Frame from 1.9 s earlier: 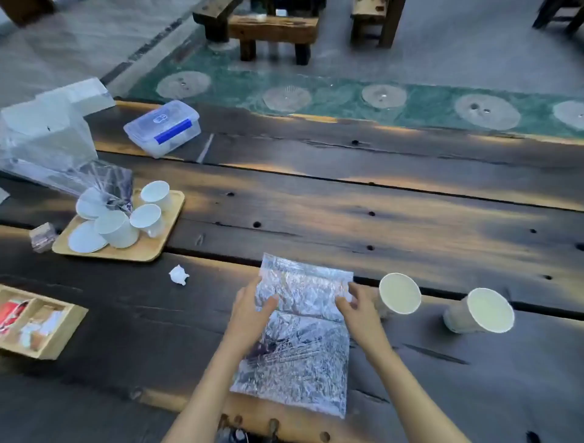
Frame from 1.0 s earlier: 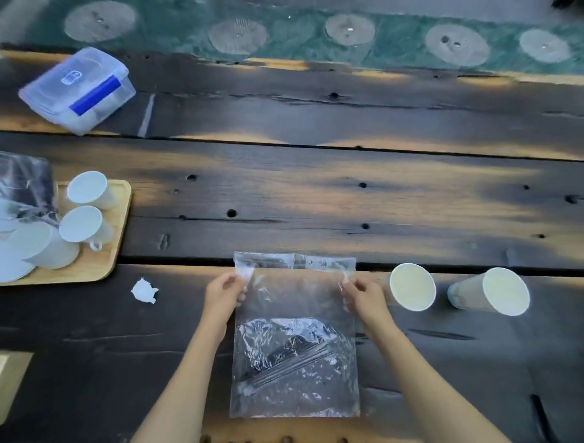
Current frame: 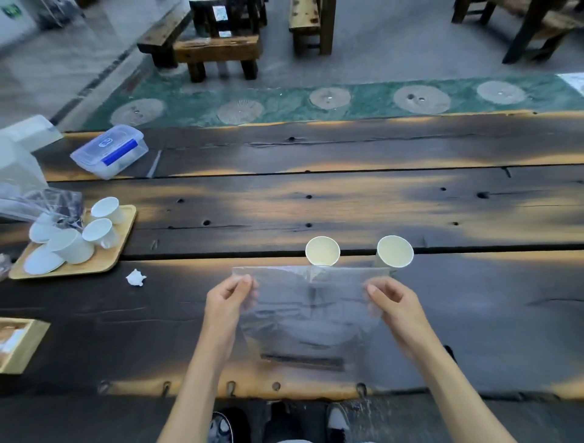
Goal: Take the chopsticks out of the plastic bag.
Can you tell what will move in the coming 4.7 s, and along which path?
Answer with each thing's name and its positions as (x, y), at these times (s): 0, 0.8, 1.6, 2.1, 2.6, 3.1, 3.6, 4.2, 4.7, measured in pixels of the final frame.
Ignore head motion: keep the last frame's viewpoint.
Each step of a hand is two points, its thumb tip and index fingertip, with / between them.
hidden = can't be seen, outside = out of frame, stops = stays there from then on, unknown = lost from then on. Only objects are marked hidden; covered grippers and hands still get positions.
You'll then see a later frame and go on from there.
clear plastic bag: (310, 318) (323, 326) (332, 334) (329, 338) (313, 350) (306, 329) (299, 315) (313, 326) (304, 289)
bunch of black chopsticks: (303, 361) (317, 356) (303, 348) (300, 350) (293, 359) (297, 367) (288, 352) (280, 324) (259, 323)
left hand: (247, 277)/(258, 287) (276, 290)/(281, 308) (264, 297)/(275, 299) (265, 303)/(273, 301) (275, 294)/(279, 286) (247, 278)/(253, 279) (228, 271)/(236, 271) (237, 266)/(242, 258) (242, 297)/(268, 300)
right hand: (366, 288)/(364, 294) (299, 300)/(294, 280) (276, 287)/(277, 292) (271, 288)/(273, 294) (286, 271)/(291, 280) (360, 303)/(362, 311) (387, 282)/(376, 279) (294, 289)/(298, 295) (338, 218)/(331, 229)

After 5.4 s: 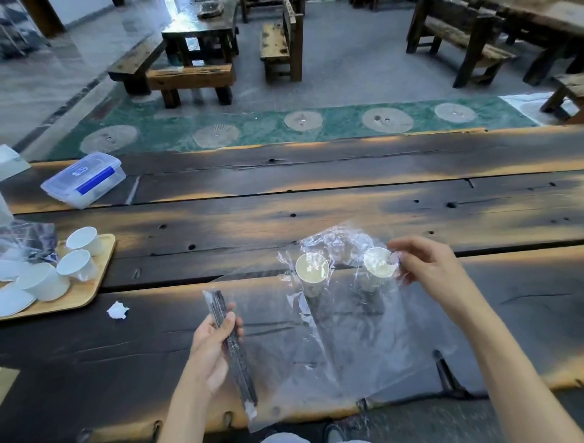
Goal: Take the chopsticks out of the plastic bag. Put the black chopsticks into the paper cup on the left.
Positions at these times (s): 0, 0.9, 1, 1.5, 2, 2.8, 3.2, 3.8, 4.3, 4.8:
clear plastic bag: (324, 324) (305, 337) (311, 337) (323, 335) (318, 324) (360, 357) (352, 358) (356, 352) (315, 339) (242, 329)
bunch of black chopsticks: (234, 349) (235, 363) (241, 357) (243, 343) (240, 325) (273, 331) (284, 335) (291, 344) (289, 327) (299, 277)
bunch of transparent wrapped chopsticks: (236, 354) hidden hidden hidden (231, 331) (264, 332) (275, 337) (285, 339) (281, 326) (289, 271)
left hand: (233, 317)/(236, 307) (243, 327)/(242, 323) (250, 334)/(250, 332) (249, 330)/(252, 326) (241, 318)/(246, 320) (265, 308)/(272, 313) (267, 312)/(270, 317) (276, 302)/(266, 293) (233, 305)/(240, 322) (183, 343)/(190, 343)
right hand: (403, 256)/(387, 251) (382, 281)/(378, 284) (387, 279)/(383, 282) (373, 287)/(381, 293) (378, 283)/(388, 292) (286, 311)/(278, 307) (280, 306)/(270, 307) (277, 319)/(272, 319) (279, 309)/(278, 311) (296, 260)/(293, 261)

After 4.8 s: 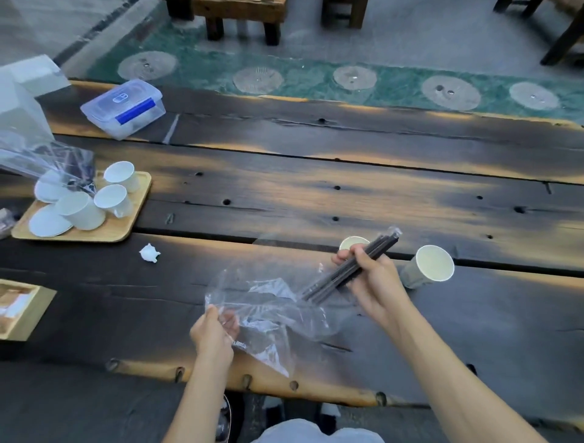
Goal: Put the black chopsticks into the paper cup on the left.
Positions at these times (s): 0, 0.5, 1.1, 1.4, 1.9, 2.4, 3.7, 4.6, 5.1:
clear plastic bag: (278, 306) (240, 293) (231, 274) stops
bunch of black chopsticks: (353, 269) (356, 238) (312, 313) (314, 312) (310, 312) (310, 312) (311, 311) (305, 308) (303, 304)
bunch of transparent wrapped chopsticks: (351, 265) (342, 227) (303, 304) (305, 302) (316, 300) stops
left hand: (215, 305)/(222, 306) (197, 328)/(195, 329) (189, 354)/(201, 357) (279, 350)/(287, 348) (284, 311)/(281, 315) (283, 312)/(282, 318) (284, 316)/(286, 320) (297, 313)/(296, 317) (301, 304)/(301, 307)
right hand: (351, 248)/(351, 250) (353, 215)/(354, 218) (307, 299)/(307, 293) (312, 297)/(312, 296) (335, 314)/(334, 308) (325, 318)/(318, 318) (318, 311)/(322, 319) (314, 312)/(318, 317) (309, 310)/(310, 309)

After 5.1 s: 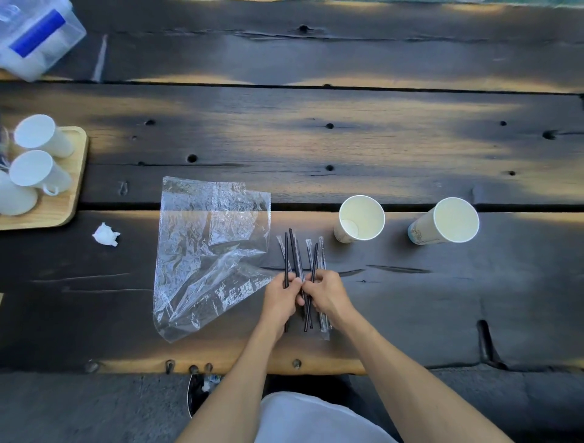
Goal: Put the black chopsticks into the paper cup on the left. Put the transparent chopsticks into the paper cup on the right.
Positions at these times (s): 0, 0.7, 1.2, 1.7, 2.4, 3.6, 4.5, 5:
bunch of black chopsticks: (299, 279) (298, 283) (299, 291) (311, 323) (344, 307) (369, 217) stops
bunch of transparent wrapped chopsticks: (318, 285) (318, 285) (318, 285) (318, 285) (318, 285) (318, 285) (310, 295) (308, 306)
left hand: (297, 279)/(298, 283) (290, 282)/(293, 289) (296, 288)/(305, 291) (316, 325)/(319, 340) (337, 317)/(338, 341) (278, 313)/(283, 313) (305, 291)/(315, 283) (304, 304)/(308, 309)
right hand: (307, 285)/(309, 285) (312, 290)/(314, 289) (301, 286)/(304, 293) (307, 318)/(295, 299) (349, 300)/(345, 285) (397, 197)/(395, 187) (314, 293)/(306, 288) (326, 296)/(326, 297)

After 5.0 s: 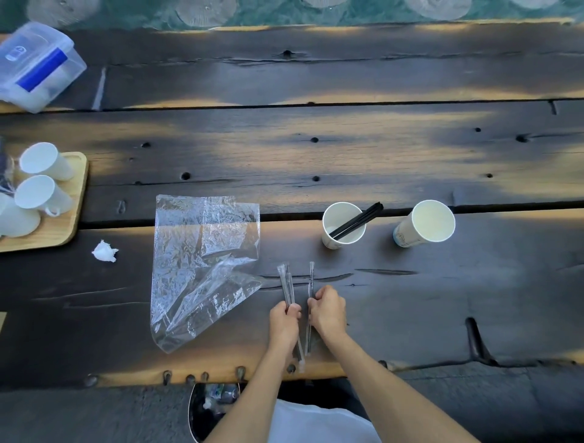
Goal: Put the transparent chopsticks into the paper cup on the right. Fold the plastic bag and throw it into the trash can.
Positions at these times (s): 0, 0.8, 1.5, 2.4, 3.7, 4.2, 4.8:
clear plastic bag: (203, 267) (203, 267) (203, 267) (203, 267) (234, 279) (237, 266) (264, 267)
bunch of transparent wrapped chopsticks: (297, 311) (325, 317) (509, 261) (455, 225) stops
left hand: (296, 309)/(299, 314) (324, 309)/(329, 321) (328, 322)/(317, 281) (322, 320)/(312, 281) (273, 332)/(273, 336) (283, 339)/(282, 342) (228, 341)/(230, 343)
right hand: (316, 301)/(316, 301) (327, 307)/(322, 300) (495, 257)/(507, 256) (482, 208)/(479, 204) (281, 278)/(282, 285) (279, 252)/(282, 259) (311, 296)/(318, 300)

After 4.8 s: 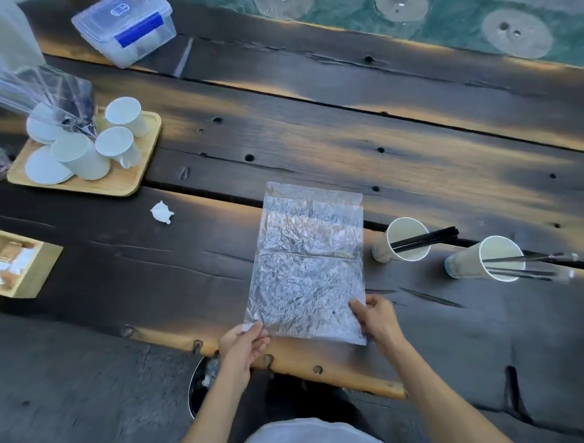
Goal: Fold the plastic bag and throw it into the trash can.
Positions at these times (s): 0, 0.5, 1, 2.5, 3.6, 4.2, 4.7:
clear plastic bag: (308, 263) (305, 274) (305, 274) (296, 283) (306, 283) (307, 284) (287, 289)
left hand: (264, 327)/(265, 329) (246, 327)/(233, 360) (263, 212)/(256, 197) (227, 332)/(237, 322) (265, 296)/(267, 301) (297, 304)/(301, 267) (300, 297)/(302, 269)
right hand: (352, 303)/(360, 309) (364, 300)/(362, 302) (352, 228)/(361, 221) (366, 318)/(354, 310) (375, 291)/(369, 287) (354, 283)/(358, 289) (310, 284)/(304, 269)

